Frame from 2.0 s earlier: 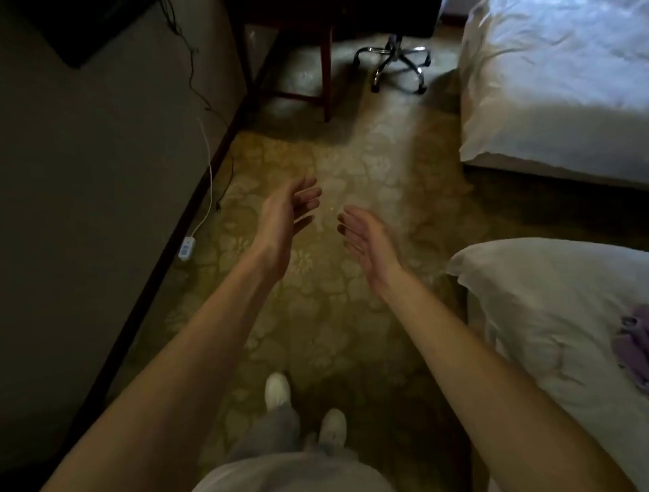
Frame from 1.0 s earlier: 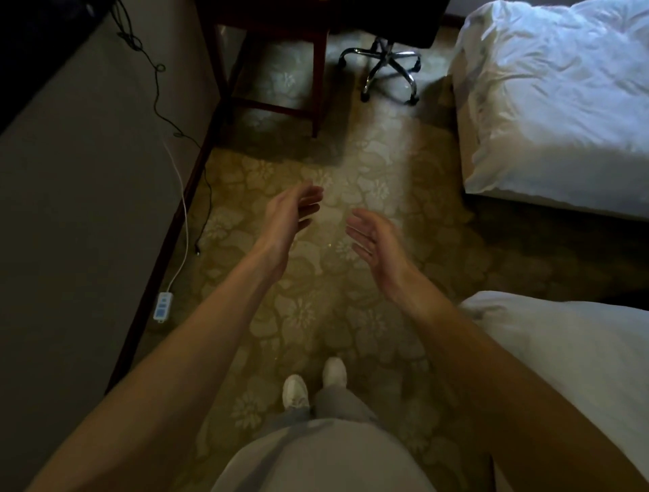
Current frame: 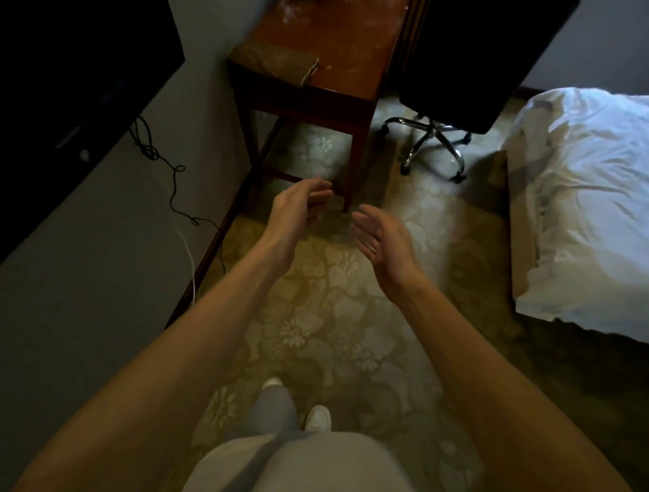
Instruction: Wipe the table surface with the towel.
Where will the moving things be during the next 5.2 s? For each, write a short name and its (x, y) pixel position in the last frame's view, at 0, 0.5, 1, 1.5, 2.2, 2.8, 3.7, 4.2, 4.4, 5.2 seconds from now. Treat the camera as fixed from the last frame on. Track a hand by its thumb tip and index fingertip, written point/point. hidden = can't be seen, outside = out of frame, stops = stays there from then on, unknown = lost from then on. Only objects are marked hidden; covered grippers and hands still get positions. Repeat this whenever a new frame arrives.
brown towel: (273, 62) (273, 62) (273, 62) (273, 62) (273, 62) (273, 62) (274, 61) (274, 82) (274, 85) (283, 79)
left hand: (317, 180)/(332, 187) (299, 85)/(311, 95) (299, 31)/(309, 43) outside outside outside (272, 30)/(269, 27) (266, 63)/(264, 52) (269, 60)/(268, 49) (277, 54)/(278, 41)
right hand: (363, 211)/(356, 208) (331, 115)/(327, 117) (332, 46)/(329, 50) (336, 5)/(334, 16) outside outside (284, 26)/(288, 26) (279, 64)/(282, 55) (277, 63)/(285, 56) (286, 60)/(290, 47)

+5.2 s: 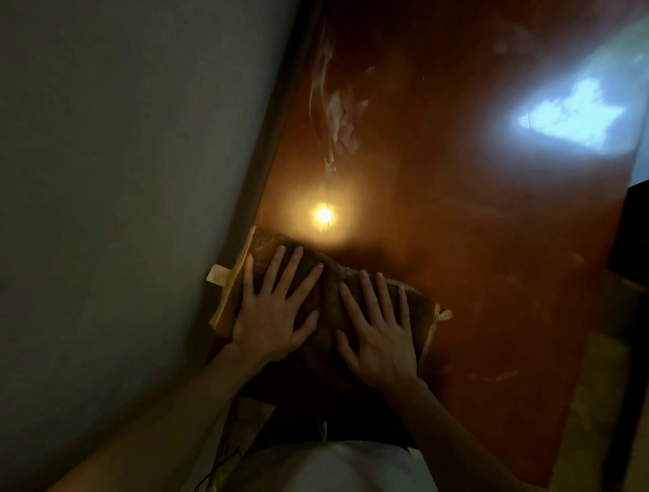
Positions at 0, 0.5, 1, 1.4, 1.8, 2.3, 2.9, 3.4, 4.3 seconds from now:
brown towel: (324, 310) (342, 251) (360, 183) (372, 142) (376, 124) (367, 161) (329, 287) (329, 362) (401, 354)
left hand: (314, 309)/(316, 262) (334, 241)/(333, 195) (352, 171)/(351, 125) (364, 126)/(363, 78) (368, 106)/(364, 55) (362, 146)/(355, 99) (320, 289)/(309, 243) (323, 376)/(311, 325) (405, 362)/(394, 311)
right hand: (339, 328)/(348, 282) (358, 259)/(367, 213) (376, 187)/(389, 142) (388, 142)/(402, 97) (393, 121)/(410, 74) (376, 168)/(392, 127) (338, 308)/(353, 265) (339, 393)/(357, 352) (424, 373)/(443, 332)

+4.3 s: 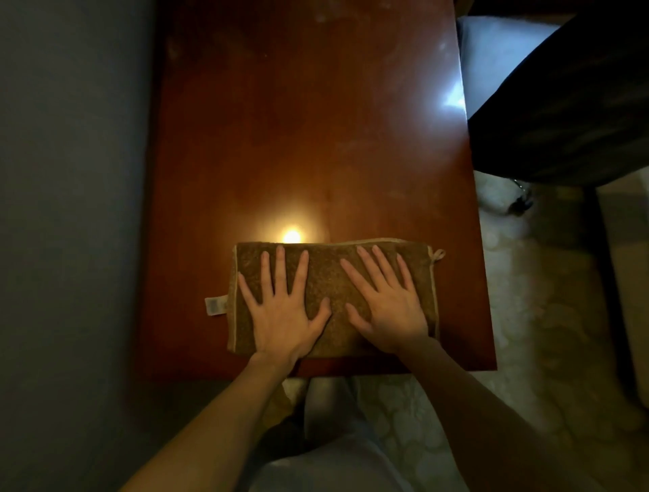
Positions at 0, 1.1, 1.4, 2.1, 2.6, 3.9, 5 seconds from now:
brown towel: (333, 299) (321, 112) (319, 96) (315, 186) (340, 321) (410, 270) (398, 89)
left hand: (326, 297)/(300, 254) (314, 108)/(293, 73) (312, 93)/(292, 55) (307, 184)/(285, 149) (331, 320)/(309, 278) (403, 274)/(386, 232) (392, 87)/(373, 55)
right hand: (349, 302)/(349, 258) (336, 111)/(336, 75) (335, 98)/(336, 60) (329, 196)/(332, 158) (355, 332)/(359, 288) (421, 275)/(438, 233) (404, 90)/(412, 61)

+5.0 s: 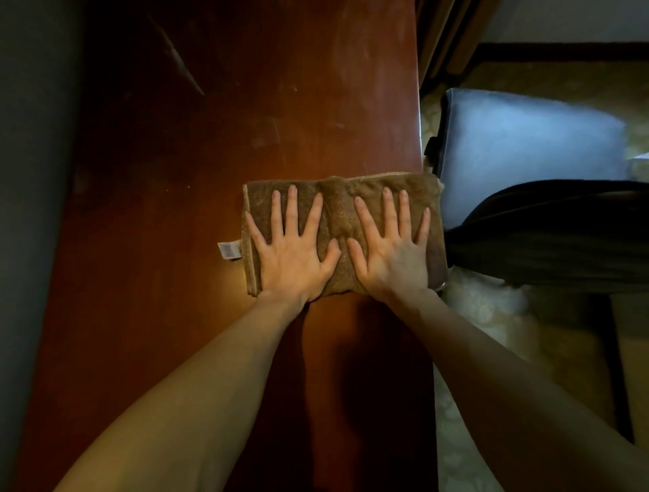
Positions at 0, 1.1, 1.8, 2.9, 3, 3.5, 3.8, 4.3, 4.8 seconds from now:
brown towel: (344, 236) (336, 143) (309, 269) (218, 380) (212, 357) (209, 237) (216, 172) (223, 118) (212, 157)
left hand: (334, 238)/(315, 194) (325, 136)/(303, 99) (291, 266)/(283, 226) (203, 371)/(171, 330) (199, 347)/(169, 305) (200, 222)/(177, 181) (206, 154)/(183, 116) (213, 99)/(186, 62) (200, 143)/(170, 107)
right hand: (351, 239)/(364, 199) (344, 144)/(355, 109) (317, 279)/(329, 238) (230, 391)/(238, 336) (222, 369)/(233, 315) (215, 250)/(234, 204) (221, 180)/(239, 138) (229, 122)/(244, 84) (219, 161)/(235, 121)

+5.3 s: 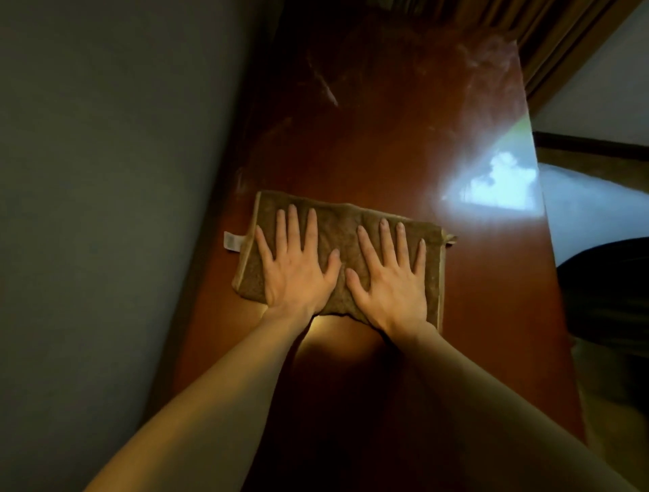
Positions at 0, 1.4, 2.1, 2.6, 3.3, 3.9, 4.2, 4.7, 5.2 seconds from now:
brown towel: (342, 262) (296, 219) (312, 123) (319, 89) (315, 137) (337, 272) (378, 321) (437, 362) (440, 309)
left hand: (335, 249)/(308, 211) (289, 208)/(261, 173) (308, 104)/(285, 75) (315, 73)/(292, 45) (307, 122)/(279, 95) (336, 267)/(300, 229) (373, 313)/(336, 270) (428, 352)/(390, 303) (433, 297)/(403, 249)
right hand: (350, 267)/(365, 229) (301, 224)/(318, 186) (315, 120)/(331, 94) (322, 84)/(336, 62) (319, 140)/(334, 111) (351, 285)/(367, 240) (395, 337)/(410, 288) (453, 382)/(462, 327) (454, 326)/(469, 277)

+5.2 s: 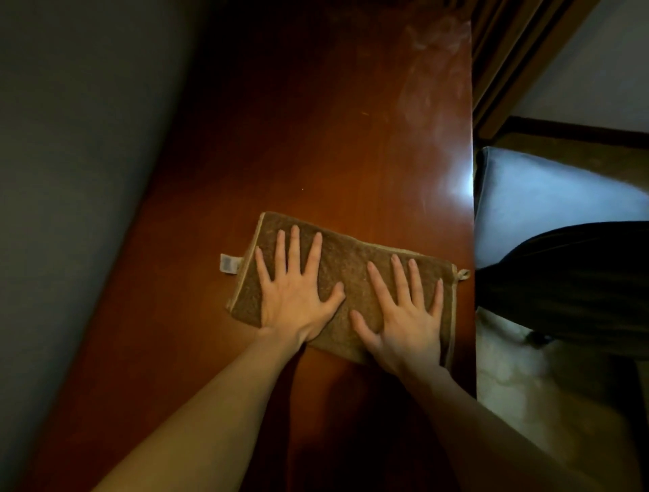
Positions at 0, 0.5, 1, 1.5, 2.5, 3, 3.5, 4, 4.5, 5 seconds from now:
brown towel: (345, 294) (364, 222) (392, 157) (391, 135) (397, 72) (399, 55) (399, 98) (380, 169) (357, 134) (322, 67)
left hand: (340, 282)/(314, 235) (361, 208)/(339, 164) (390, 143)/(368, 104) (393, 125)/(371, 89) (400, 61)/(377, 32) (402, 43)/(375, 16) (400, 91)/(365, 67) (378, 163)/(331, 149) (353, 129)/(311, 112) (322, 56)/(288, 36)
right hand: (354, 311)/(375, 263) (373, 233)/(389, 193) (403, 163)/(418, 130) (405, 146)/(419, 113) (412, 76)/(421, 49) (413, 55)/(420, 29) (413, 104)/(417, 75) (392, 179)/(389, 136) (365, 139)/(362, 103) (330, 67)/(335, 41)

